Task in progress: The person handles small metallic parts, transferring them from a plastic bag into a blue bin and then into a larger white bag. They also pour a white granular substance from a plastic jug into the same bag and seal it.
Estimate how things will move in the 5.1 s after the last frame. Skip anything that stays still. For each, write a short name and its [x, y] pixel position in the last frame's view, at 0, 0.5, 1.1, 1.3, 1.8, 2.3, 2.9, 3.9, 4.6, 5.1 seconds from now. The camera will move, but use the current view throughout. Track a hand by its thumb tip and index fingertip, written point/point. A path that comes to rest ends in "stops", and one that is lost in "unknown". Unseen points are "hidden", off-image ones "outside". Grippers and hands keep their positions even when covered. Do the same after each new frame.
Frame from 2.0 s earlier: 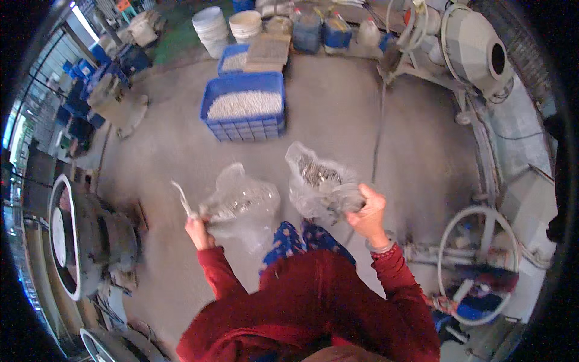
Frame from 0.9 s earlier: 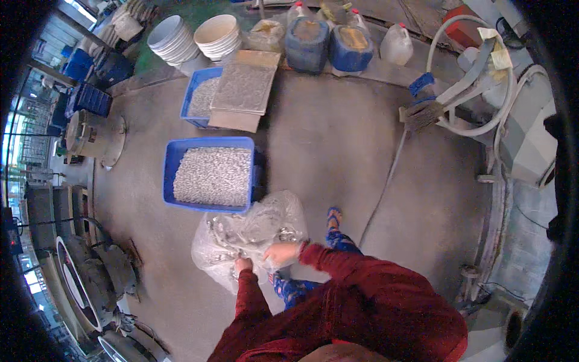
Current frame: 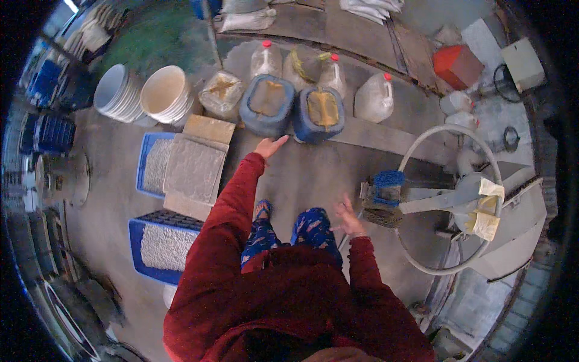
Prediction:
dark blue tub with yellow-stained base: [319, 112] [319, 112] [322, 109] [338, 100] [383, 116] [366, 131] [357, 127] stops
white cut-off jerrycan tub: hidden hidden hidden hidden [317, 113] [317, 113] [317, 120] [312, 158] [281, 175] [279, 170]
left hand: [286, 138]/[275, 146] [315, 120]/[305, 125] [303, 97]/[296, 104] [325, 90]/[310, 88] [373, 115]/[358, 98] [361, 127]/[347, 119] [300, 134]/[296, 136] [297, 178]/[286, 184] [282, 194]/[272, 197] [246, 126]/[254, 129]
right hand: [341, 207]/[343, 196] [363, 111]/[359, 115] [349, 106]/[345, 110] [371, 104]/[363, 107] [420, 129]/[420, 134] [395, 128]/[393, 134] [340, 99]/[335, 107] [326, 132]/[322, 140] [285, 94]/[290, 93] [281, 75]/[281, 85]

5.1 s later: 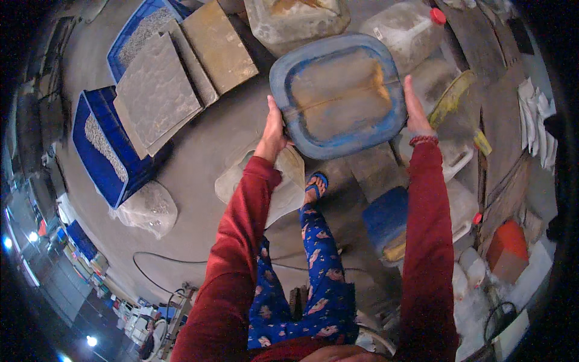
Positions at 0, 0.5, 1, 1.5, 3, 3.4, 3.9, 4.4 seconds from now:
faded blue cut-off jerrycan tub: [338, 96] [435, 150] outside [137, 320] [379, 200] [384, 198] [376, 201] [376, 201]
white cut-off jerrycan tub with rust-stained base: hidden hidden [341, 86] [341, 86] [341, 86] [341, 86] [340, 86] [338, 103]
left hand: [266, 96]/[282, 102] [255, 187]/[283, 140] outside/[218, 333] [115, 336]/[121, 317] [332, 228]/[327, 201] [352, 233]/[341, 206] [282, 88]/[291, 86] [260, 123]/[287, 109]
right hand: [410, 80]/[393, 87] [541, 176]/[532, 133] outside/[478, 351] [168, 313]/[163, 275] [380, 247]/[388, 240] [397, 235]/[403, 233] [388, 79]/[392, 65] [425, 107]/[424, 93]

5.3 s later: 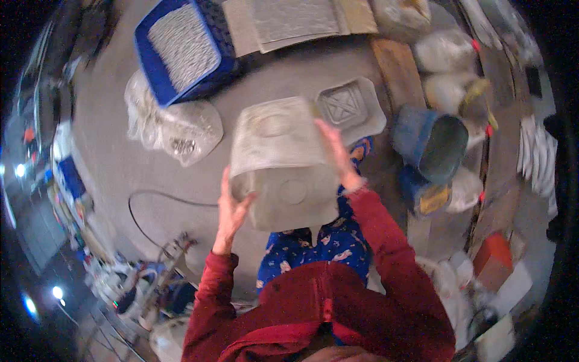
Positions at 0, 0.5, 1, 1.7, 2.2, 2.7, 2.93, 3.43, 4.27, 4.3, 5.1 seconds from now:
white cut-off jerrycan tub: [351, 110] [349, 113] [358, 106] [364, 98] [365, 95] [366, 94] [373, 89] stops
white cut-off jerrycan tub with rust-stained base: [284, 165] [274, 156] [281, 147] [305, 117] [309, 116] [309, 113] stops
left hand: [254, 195]/[230, 169] [238, 183]/[236, 177] [247, 176]/[251, 169] [270, 128]/[269, 124] [276, 121]/[275, 116] [281, 114]/[281, 107] [288, 111]/[277, 108] [276, 202]/[276, 206] [173, 166]/[170, 166] [167, 160]/[164, 159] [165, 111]/[161, 110]
right hand: [332, 129]/[318, 120] [362, 134]/[362, 139] [370, 134]/[370, 129] [379, 122]/[378, 119] [375, 122]/[372, 120] [377, 116]/[371, 120] [372, 140]/[374, 146] [323, 236]/[326, 209] [249, 206]/[262, 186] [241, 206]/[253, 184] [196, 158]/[200, 134]

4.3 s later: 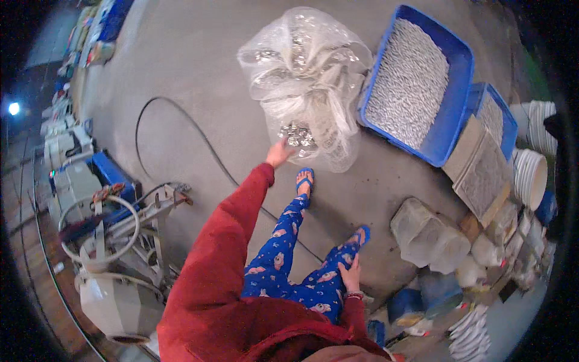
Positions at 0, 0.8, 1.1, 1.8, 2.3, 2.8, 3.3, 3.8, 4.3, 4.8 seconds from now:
white mesh bag of metal parts: [310, 127] [320, 116] [327, 111] [311, 131] outside outside outside [479, 353] [484, 320] [481, 323]
left hand: [296, 151]/[286, 139] [328, 93]/[324, 86] [341, 76]/[332, 67] [258, 139]/[261, 133] unknown
right hand: [339, 265]/[359, 254] [369, 219]/[383, 198] [376, 218]/[390, 196] [321, 232]/[334, 225] outside unknown

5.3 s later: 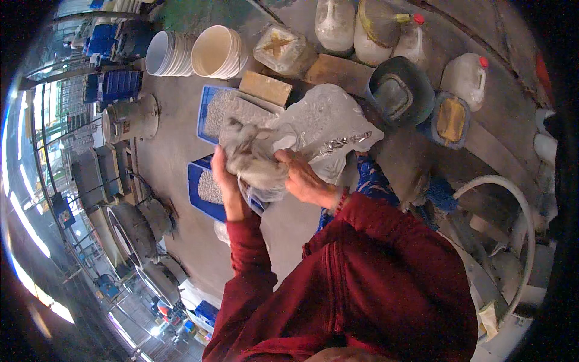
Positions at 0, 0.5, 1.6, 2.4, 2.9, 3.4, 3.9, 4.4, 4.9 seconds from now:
white mesh bag of metal parts: [317, 136] [307, 135] [312, 129] [310, 125] [312, 134] [326, 141] [331, 137] [325, 141] [325, 142]
left hand: [215, 143]/[230, 133] [233, 141]/[248, 138] [240, 247]/[251, 246] [245, 209]/[259, 213] [261, 208]/[277, 211] [303, 206]/[316, 207] [357, 198]/[364, 203] [344, 208]/[356, 209] [341, 203]/[355, 200]
right hand: [283, 177]/[278, 160] [289, 170]/[281, 153] [334, 89]/[335, 92] [335, 98]/[343, 91] [339, 116]/[330, 110] [343, 116]/[339, 110] [341, 112]/[337, 105] [303, 91]/[308, 91] [338, 110]/[334, 103]

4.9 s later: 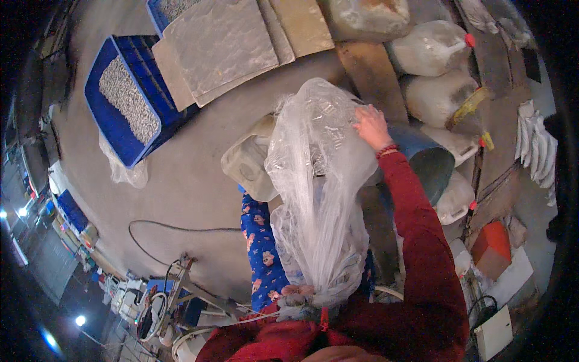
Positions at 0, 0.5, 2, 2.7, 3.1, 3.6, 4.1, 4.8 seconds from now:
white mesh bag of metal parts: [318, 167] [319, 157] [307, 170] [332, 165] [331, 140] [356, 165] [378, 158] [358, 190]
left hand: [302, 289]/[319, 291] [352, 264]/[355, 266] [252, 283]/[271, 263] [288, 245]/[305, 223] [443, 149]/[437, 139] [411, 205]/[409, 198] [445, 232]/[453, 216] [402, 269]/[409, 247]
right hand: [354, 127]/[357, 115] [355, 108]/[355, 103] [338, 149]/[342, 137] [356, 161]/[361, 153] [327, 176]/[333, 170] [346, 162]/[341, 158] [335, 201]/[319, 187] [415, 259]/[410, 241]

